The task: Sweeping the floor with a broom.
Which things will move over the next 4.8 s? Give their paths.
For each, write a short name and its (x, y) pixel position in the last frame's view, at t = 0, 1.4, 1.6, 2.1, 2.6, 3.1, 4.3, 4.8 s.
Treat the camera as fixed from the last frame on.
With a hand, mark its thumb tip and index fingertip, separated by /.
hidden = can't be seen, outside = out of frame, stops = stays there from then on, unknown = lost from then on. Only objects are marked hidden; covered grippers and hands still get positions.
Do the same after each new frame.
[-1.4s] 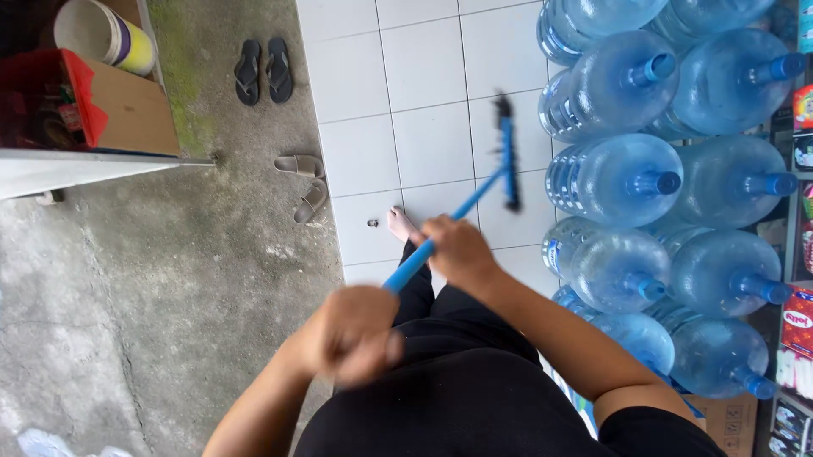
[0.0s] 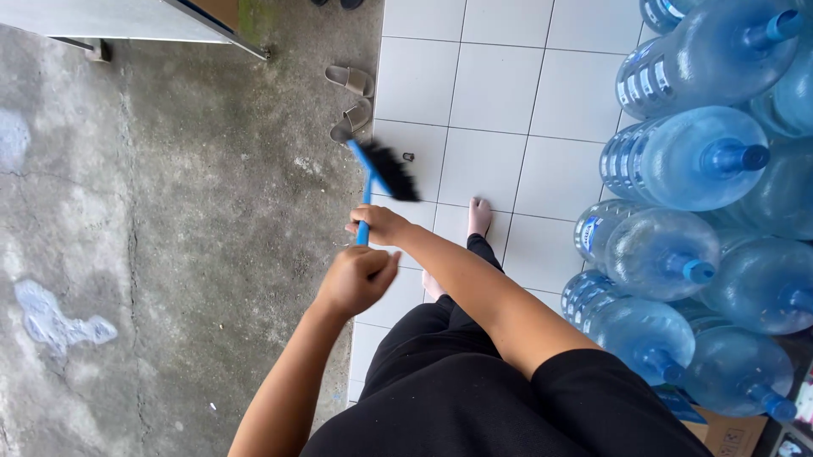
blue broom with black bristles: (367, 196) (465, 285) (534, 285) (438, 367) (529, 373) (520, 266) (490, 415) (365, 437)
left hand: (399, 257)/(374, 276) (438, 442)/(425, 452) (483, 396)/(473, 400) outside outside (516, 402)/(500, 416) outside outside
right hand: (347, 229)/(361, 227) (428, 307)/(430, 300) (485, 294)/(490, 294) (412, 371)/(424, 367) (483, 364)/(493, 367) (483, 281)/(493, 279) (454, 401)/(459, 400) (349, 429)/(359, 425)

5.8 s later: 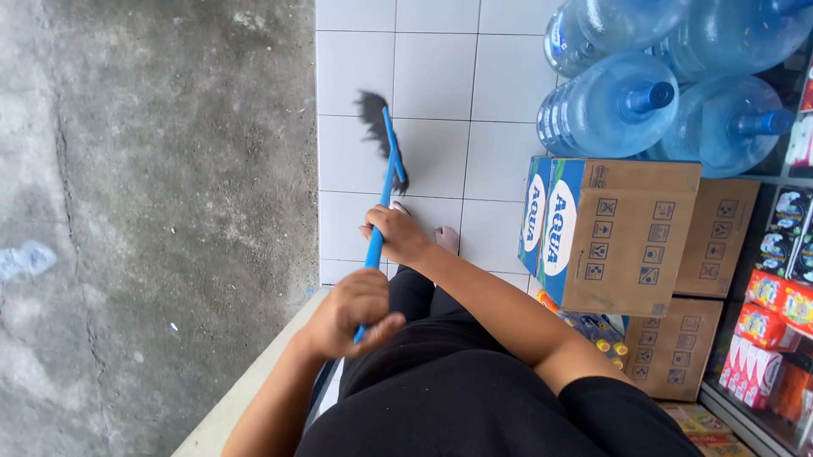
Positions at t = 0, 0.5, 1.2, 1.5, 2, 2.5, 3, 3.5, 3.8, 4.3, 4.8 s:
blue broom with black bristles: (386, 196) (399, 180) (362, 264) (352, 288) (335, 346) (387, 335) (325, 386) (338, 369) (318, 382) (467, 344) outside
left hand: (403, 318)/(363, 325) (374, 259)/(374, 271) (350, 412)/(325, 431) (345, 376)/(336, 394) outside (375, 426)/(356, 444) outside (396, 453)/outside outside (421, 451)/outside outside
right hand: (361, 231)/(372, 228) (382, 217)/(389, 214) (349, 297)/(362, 293) (345, 304)/(354, 302) (327, 348)/(342, 344) (369, 338)/(380, 337) (322, 397)/(332, 391) (337, 376)/(345, 370) (323, 396)/(330, 387) (430, 347)/(436, 347) (450, 453)/(458, 451)

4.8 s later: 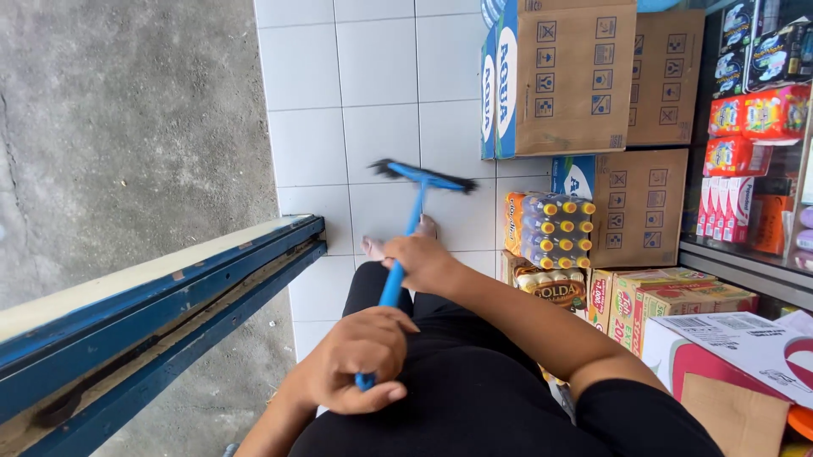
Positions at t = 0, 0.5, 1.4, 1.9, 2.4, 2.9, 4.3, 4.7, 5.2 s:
blue broom with black bristles: (414, 222) (361, 244) (336, 370) (435, 327) outside outside outside outside outside
left hand: (404, 380)/(368, 377) (381, 351)/(346, 365) outside (413, 451)/(389, 441) outside outside outside (345, 450)/(350, 455) outside
right hand: (389, 265)/(398, 265) (354, 267)/(356, 266) (334, 374)/(337, 367) (412, 327)/(412, 329) (415, 433)/(417, 436) outside outside outside outside

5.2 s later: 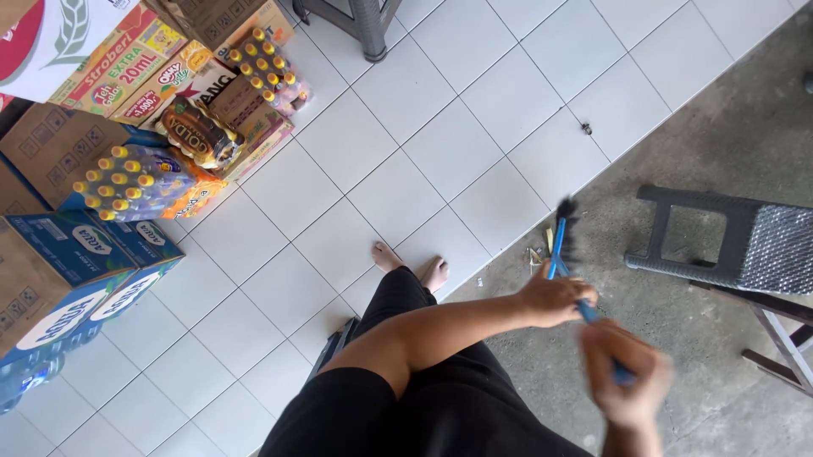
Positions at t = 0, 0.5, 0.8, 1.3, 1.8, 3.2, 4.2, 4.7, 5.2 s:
blue broom with black bristles: (563, 270) (438, 132) (479, 97) outside (574, 134) (391, 301) (732, 66) (771, 77) outside
left hand: (585, 314)/(585, 309) (462, 182)/(470, 176) (493, 162)/(502, 158) (574, 95)/(577, 102) (530, 203)/(542, 203) (422, 275)/(412, 259) (800, 76)/(778, 47) (731, 116)/(722, 99) outside
right hand: (595, 333)/(589, 335) (559, 226)/(540, 252) (573, 163)/(556, 167) (730, 92)/(687, 107) (588, 142)/(578, 162) (374, 256)/(377, 259) (641, 86)/(629, 102) (714, 85)/(711, 96) outside

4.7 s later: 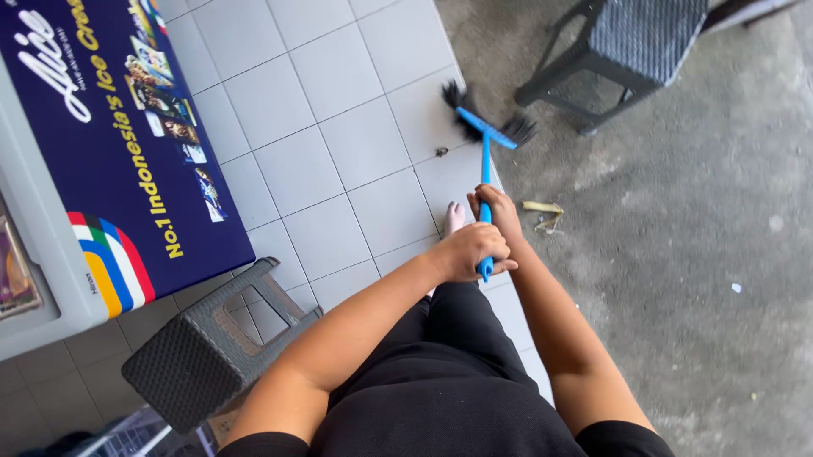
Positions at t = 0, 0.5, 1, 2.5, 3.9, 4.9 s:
blue broom with black bristles: (486, 175) (467, 130) (291, 159) (226, 96) outside outside
left hand: (513, 267)/(494, 263) (523, 189)/(479, 104) (387, 147)/(377, 141) (315, 123)/(308, 111) (251, 17)/(247, 5) outside
right hand: (471, 196)/(479, 196) (487, 128)/(491, 137) (428, 68)/(437, 104) (313, 43)/(314, 67) outside outside

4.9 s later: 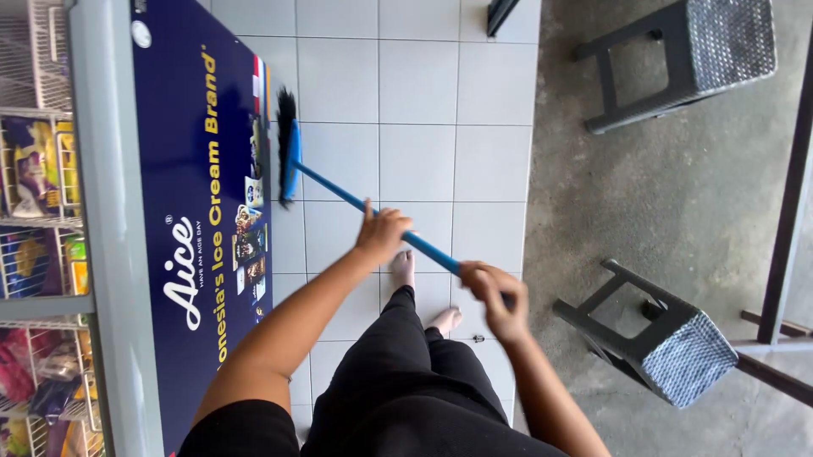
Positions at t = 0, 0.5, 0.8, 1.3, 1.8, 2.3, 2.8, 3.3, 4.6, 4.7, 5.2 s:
blue broom with black bristles: (353, 201) (546, 208) (591, 162) (367, 85) (467, 4) outside outside outside outside outside outside
left hand: (414, 234)/(409, 231) (541, 250)/(545, 244) (611, 229)/(594, 218) (414, 143)/(411, 132) (495, 88)/(491, 88) (511, 18)/(507, 11) (446, 31)/(456, 27) outside outside outside outside
right hand: (480, 273)/(475, 294) (527, 268)/(539, 288) (645, 259)/(639, 266) (496, 120)/(492, 141) outside/(510, 22) outside outside outside outside outside outside

